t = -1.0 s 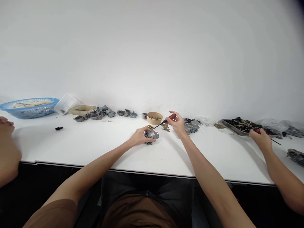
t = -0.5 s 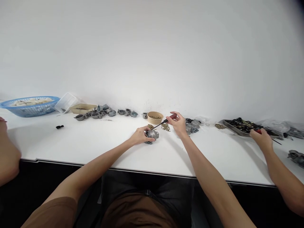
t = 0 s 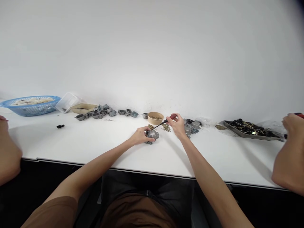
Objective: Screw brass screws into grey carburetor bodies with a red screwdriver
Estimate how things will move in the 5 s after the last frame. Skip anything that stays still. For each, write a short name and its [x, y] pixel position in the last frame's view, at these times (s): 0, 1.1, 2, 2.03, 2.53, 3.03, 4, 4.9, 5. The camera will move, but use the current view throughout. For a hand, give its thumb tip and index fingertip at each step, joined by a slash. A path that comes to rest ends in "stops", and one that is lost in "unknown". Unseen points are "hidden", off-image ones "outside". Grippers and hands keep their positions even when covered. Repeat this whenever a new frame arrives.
red-handled screwdriver: [165, 121] [165, 121] [164, 130] [164, 130] [172, 137] stops
grey assembled carburetor: [152, 136] [152, 136] [153, 136] [153, 136] [153, 128] [213, 119] hidden [203, 133] [203, 134]
left hand: [156, 140]/[151, 133] [155, 140]/[150, 133] [156, 142]/[154, 132] [156, 142]/[154, 132] [152, 133]/[152, 123] [140, 131]/[140, 130] [143, 132]/[142, 133] stops
right hand: [168, 117]/[171, 115] [167, 117]/[171, 116] [160, 131]/[161, 131] [161, 129]/[161, 129] [149, 131]/[152, 118] [204, 120]/[217, 113] unknown

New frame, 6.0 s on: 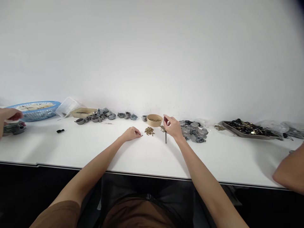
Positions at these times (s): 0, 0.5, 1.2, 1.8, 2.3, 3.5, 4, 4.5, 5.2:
red-handled screwdriver: [166, 130] [163, 126] [159, 129] [155, 133] [154, 134] [153, 133] [154, 133] [154, 131] [152, 133]
left hand: [140, 136]/[141, 136] [144, 140]/[145, 140] [143, 137]/[145, 132] [142, 136]/[144, 132] [144, 138]/[146, 135] [153, 134]/[151, 127] stops
right hand: [164, 122]/[163, 116] [166, 122]/[166, 120] [164, 132]/[163, 130] [158, 137]/[156, 135] [154, 137]/[153, 134] [154, 134]/[152, 133] [153, 134]/[152, 134] [155, 134]/[154, 132] [155, 135]/[154, 137]

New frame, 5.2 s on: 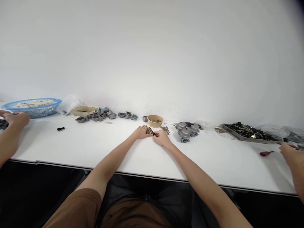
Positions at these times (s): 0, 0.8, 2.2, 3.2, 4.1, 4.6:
red-handled screwdriver: [154, 134] [158, 132] [160, 130] hidden [158, 131] [158, 131]
grey carburetor bowl cover: [134, 117] [134, 117] [134, 117] [155, 126] [151, 141] [152, 140]
left hand: [153, 134]/[150, 127] [145, 126]/[145, 125] [139, 128]/[139, 125] [153, 125]/[153, 125] [143, 134]/[145, 134] [144, 134]/[145, 133]
right hand: [155, 136]/[154, 138] [160, 134]/[157, 133] [163, 130]/[160, 129] [156, 125]/[154, 123] [152, 147]/[147, 139] [151, 147]/[147, 138]

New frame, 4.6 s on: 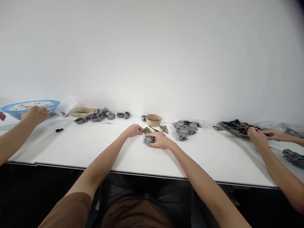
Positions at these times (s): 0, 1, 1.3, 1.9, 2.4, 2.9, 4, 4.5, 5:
grey carburetor bowl cover: [150, 139] [149, 139] [149, 140] [149, 139] [150, 139] [149, 139] [157, 125] [151, 133] hidden
grey carburetor body: hidden [93, 130] [93, 130] [93, 130] [93, 130] [94, 129] [148, 136] [150, 137] hidden
right hand: [149, 146]/[145, 137] [149, 145]/[147, 138] [149, 143]/[147, 139] [149, 145]/[145, 137] [150, 145]/[145, 137] [149, 145]/[145, 137] [156, 130]/[155, 122] [153, 137]/[148, 128] unknown

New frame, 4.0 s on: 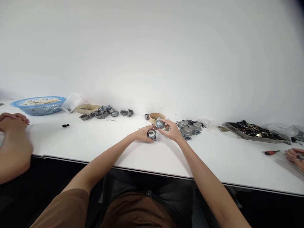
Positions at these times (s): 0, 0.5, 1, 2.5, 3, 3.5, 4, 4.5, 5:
grey carburetor bowl cover: [161, 124] [155, 131] hidden [154, 132] stops
left hand: [153, 142]/[158, 131] [155, 141]/[155, 128] [143, 130]/[148, 120] [145, 131]/[146, 132] [148, 120]/[150, 122] [154, 125]/[154, 125] [150, 127]/[148, 128] [150, 128]/[146, 127] [152, 134]/[149, 132]
right hand: [159, 129]/[158, 120] [156, 135]/[152, 127] unknown

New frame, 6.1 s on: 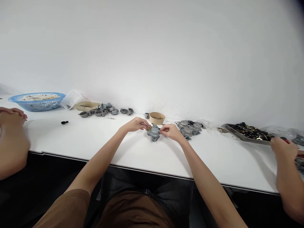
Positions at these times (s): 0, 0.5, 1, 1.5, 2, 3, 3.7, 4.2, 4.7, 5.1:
red-handled screwdriver: hidden hidden hidden hidden [163, 129] [170, 119] [174, 128] [170, 129] stops
left hand: [146, 128]/[149, 128] [151, 130]/[149, 127] [151, 132]/[151, 130] [150, 133]/[151, 130] [156, 139]/[157, 126] [158, 140]/[159, 127] [156, 144]/[156, 135] [155, 143]/[156, 134] [155, 141]/[156, 132] [154, 139]/[156, 132]
right hand: [159, 132]/[160, 133] [159, 132]/[160, 133] [160, 132]/[160, 133] [160, 134]/[160, 135] [163, 129]/[162, 128] [174, 119]/[173, 117] [181, 123]/[179, 122] [176, 124]/[175, 124] [175, 124]/[174, 124] [177, 122]/[175, 123]

